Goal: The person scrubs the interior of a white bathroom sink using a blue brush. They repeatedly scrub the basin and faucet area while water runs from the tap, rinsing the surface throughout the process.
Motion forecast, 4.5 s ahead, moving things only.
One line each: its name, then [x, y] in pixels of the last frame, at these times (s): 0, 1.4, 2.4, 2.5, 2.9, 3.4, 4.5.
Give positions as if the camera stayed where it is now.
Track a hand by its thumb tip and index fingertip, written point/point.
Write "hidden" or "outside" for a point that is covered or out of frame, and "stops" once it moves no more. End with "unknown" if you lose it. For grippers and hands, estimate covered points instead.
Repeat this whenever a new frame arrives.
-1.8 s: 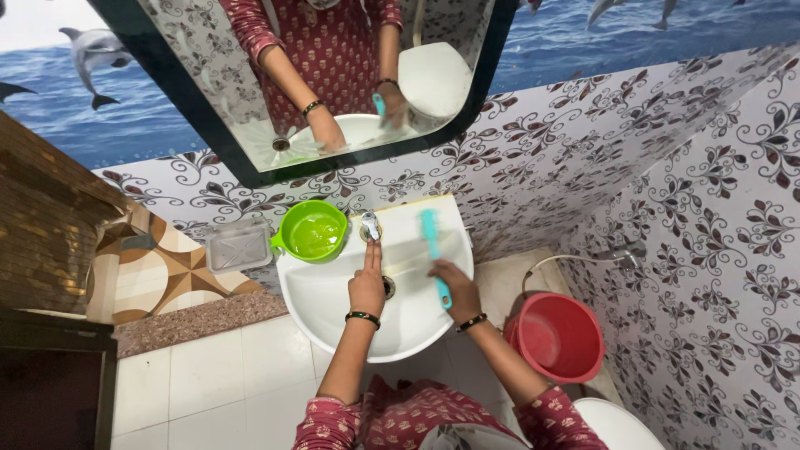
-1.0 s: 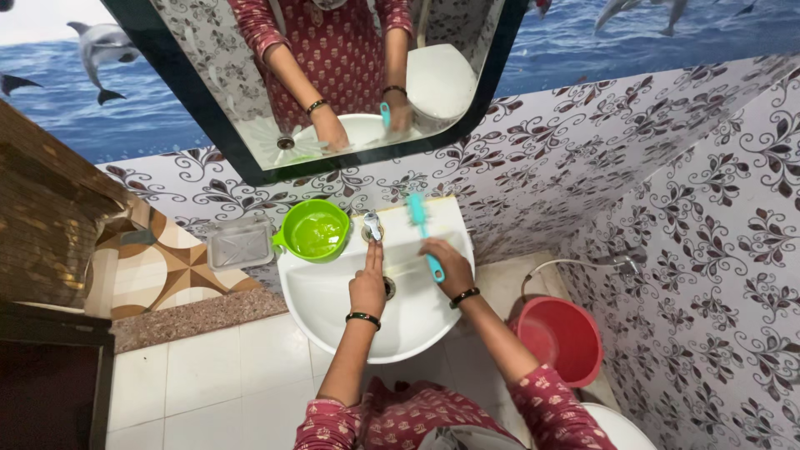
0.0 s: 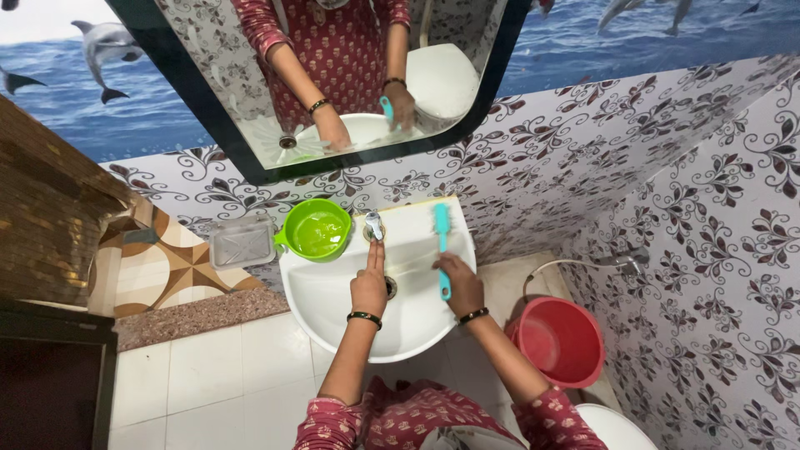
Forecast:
turquoise scrub brush: [444, 251] [391, 306] [421, 295] [409, 314] [388, 324] [422, 290] [415, 291]
left hand: [372, 280]/[376, 241] [344, 317]/[343, 289] [365, 322]/[361, 288] [365, 321]/[361, 288] [360, 318]/[356, 287] [360, 321]/[366, 286] [354, 310]/[343, 284]
right hand: [447, 284]/[432, 266] [401, 316]/[392, 312] [418, 321]/[411, 316] [410, 328]/[406, 325] [395, 332]/[391, 332] [409, 315]/[407, 309] [427, 306]/[420, 307]

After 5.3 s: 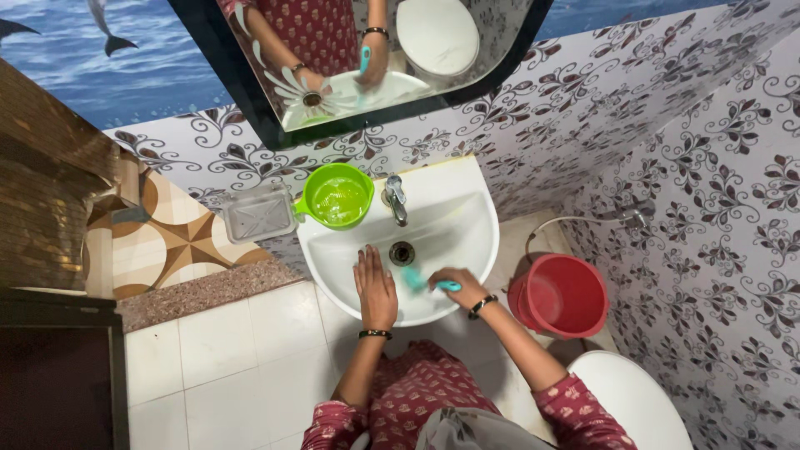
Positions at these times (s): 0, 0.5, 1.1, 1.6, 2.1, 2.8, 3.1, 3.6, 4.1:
turquoise scrub brush: [431, 283] [452, 265] [443, 273] [453, 266] [462, 248] [445, 282] [451, 258] [454, 246] [456, 261]
left hand: [388, 271]/[374, 246] [390, 270]/[377, 247] [409, 273]/[395, 252] [415, 274]/[402, 250] [412, 273]/[398, 250] [403, 269]/[391, 248] [400, 272]/[386, 249] [385, 271]/[367, 252] [391, 271]/[376, 250]
right hand: [437, 288]/[432, 288] [449, 284]/[443, 283] [446, 287]/[439, 281] [444, 277]/[446, 275] [454, 266]/[454, 266] [458, 295]/[448, 290] [451, 281]/[445, 275] [465, 264]/[456, 260] [462, 280]/[453, 277]

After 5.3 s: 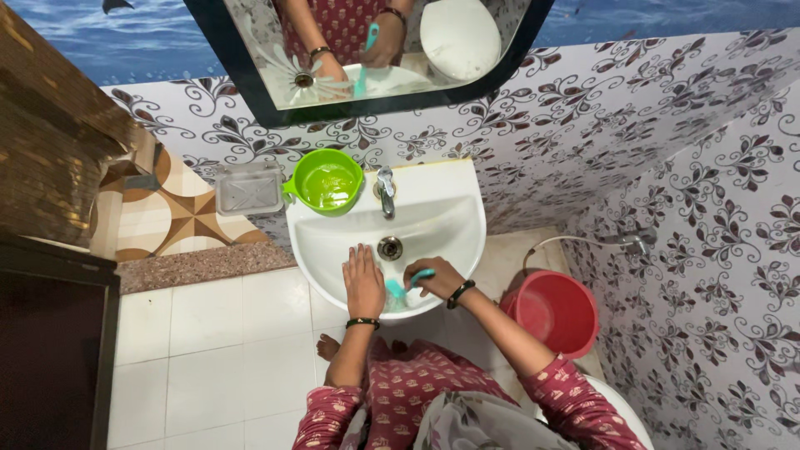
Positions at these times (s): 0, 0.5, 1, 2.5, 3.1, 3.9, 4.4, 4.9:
turquoise scrub brush: [410, 281] [432, 255] [422, 265] [367, 267] [355, 259] [404, 293] [434, 264] [415, 285]
left hand: [377, 268]/[367, 247] [376, 268]/[367, 246] [373, 266]/[363, 245] [358, 262]/[338, 240] [358, 262]/[340, 241] [369, 264]/[356, 241] [374, 269]/[363, 247] [375, 268]/[365, 246]
right hand: [419, 283]/[410, 282] [435, 264]/[427, 258] [429, 284]/[420, 277] [376, 275]/[368, 270] [376, 271]/[365, 267] [414, 297]/[404, 295] [426, 290]/[422, 281] [412, 297]/[416, 295]

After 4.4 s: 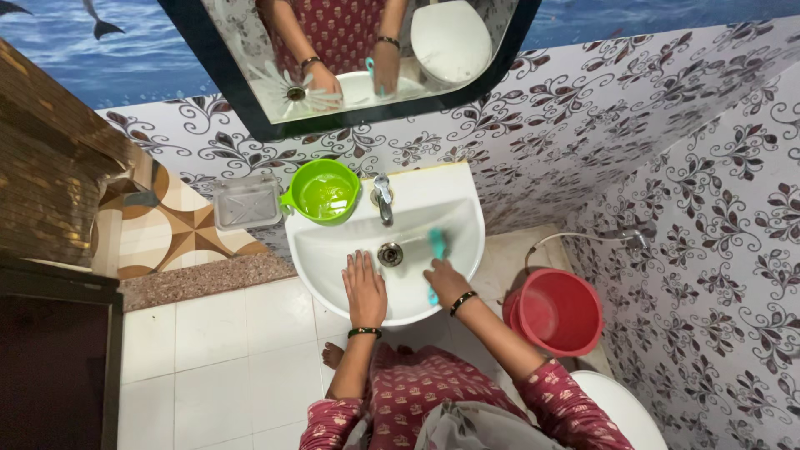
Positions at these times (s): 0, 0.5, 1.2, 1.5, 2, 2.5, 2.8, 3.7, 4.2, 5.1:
turquoise scrub brush: [436, 266] [418, 288] [418, 286] [437, 264] [404, 301] [412, 274] [403, 284] [402, 267] [393, 283] [407, 288]
left hand: [377, 274]/[365, 252] [378, 273]/[367, 252] [380, 275]/[370, 253] [379, 275]/[369, 253] [378, 275]/[367, 253] [377, 274]/[365, 252] [375, 273]/[364, 251] [365, 272]/[354, 249] [359, 271]/[347, 249] [365, 272]/[354, 250]
right hand: [430, 292]/[425, 284] [417, 300]/[420, 297] [411, 299]/[417, 297] [420, 290]/[425, 284] [404, 307]/[405, 304] [409, 288]/[409, 286] [407, 294]/[405, 290] [400, 277]/[400, 273] [390, 287]/[386, 283] [409, 301]/[412, 296]

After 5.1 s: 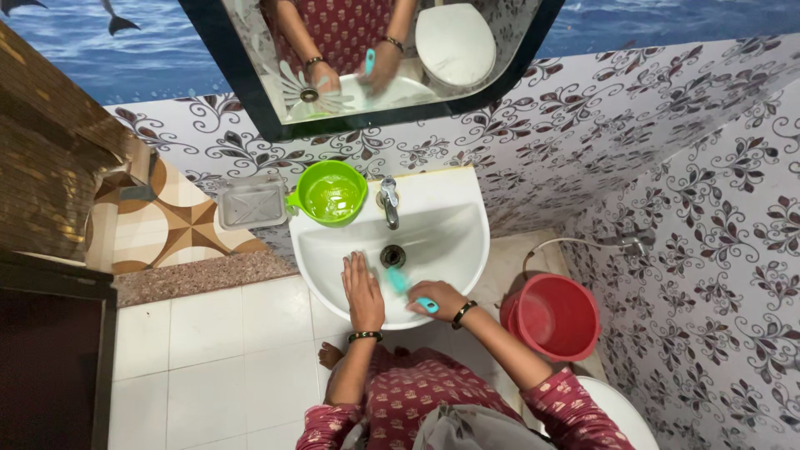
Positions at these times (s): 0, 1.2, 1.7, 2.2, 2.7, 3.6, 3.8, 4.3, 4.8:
turquoise scrub brush: [411, 291] [408, 306] [430, 276] [429, 282] [414, 303] [438, 256] [412, 302] [442, 262] [418, 294]
left hand: [370, 275]/[360, 252] [382, 277]/[373, 255] [386, 279]/[378, 256] stops
right hand: [413, 305]/[415, 300] [413, 312]/[411, 308] [425, 291]/[424, 286] [429, 301]/[424, 293] [416, 312]/[416, 306] [429, 285]/[428, 280] [413, 313]/[414, 304] [423, 293]/[432, 286] [419, 305]/[424, 301]

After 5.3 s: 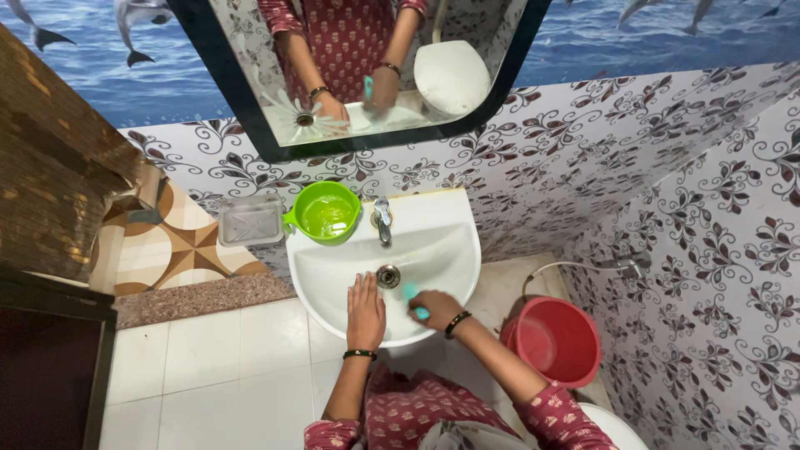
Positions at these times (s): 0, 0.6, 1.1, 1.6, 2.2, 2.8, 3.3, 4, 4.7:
turquoise scrub brush: [416, 301] [401, 301] [431, 275] [406, 304] [418, 298] [396, 322] [404, 312] [408, 310] [395, 313]
left hand: [380, 296]/[373, 273] [367, 290]/[358, 267] [364, 292]/[357, 268] [363, 291]/[357, 268] [367, 293]/[362, 271] stops
right hand: [416, 317]/[413, 312] [409, 320]/[401, 311] [435, 294]/[432, 291] [409, 323]/[404, 316] [408, 315]/[413, 308] [403, 336]/[400, 331] [410, 327]/[406, 322] [413, 327]/[415, 320] [396, 323]/[389, 317]

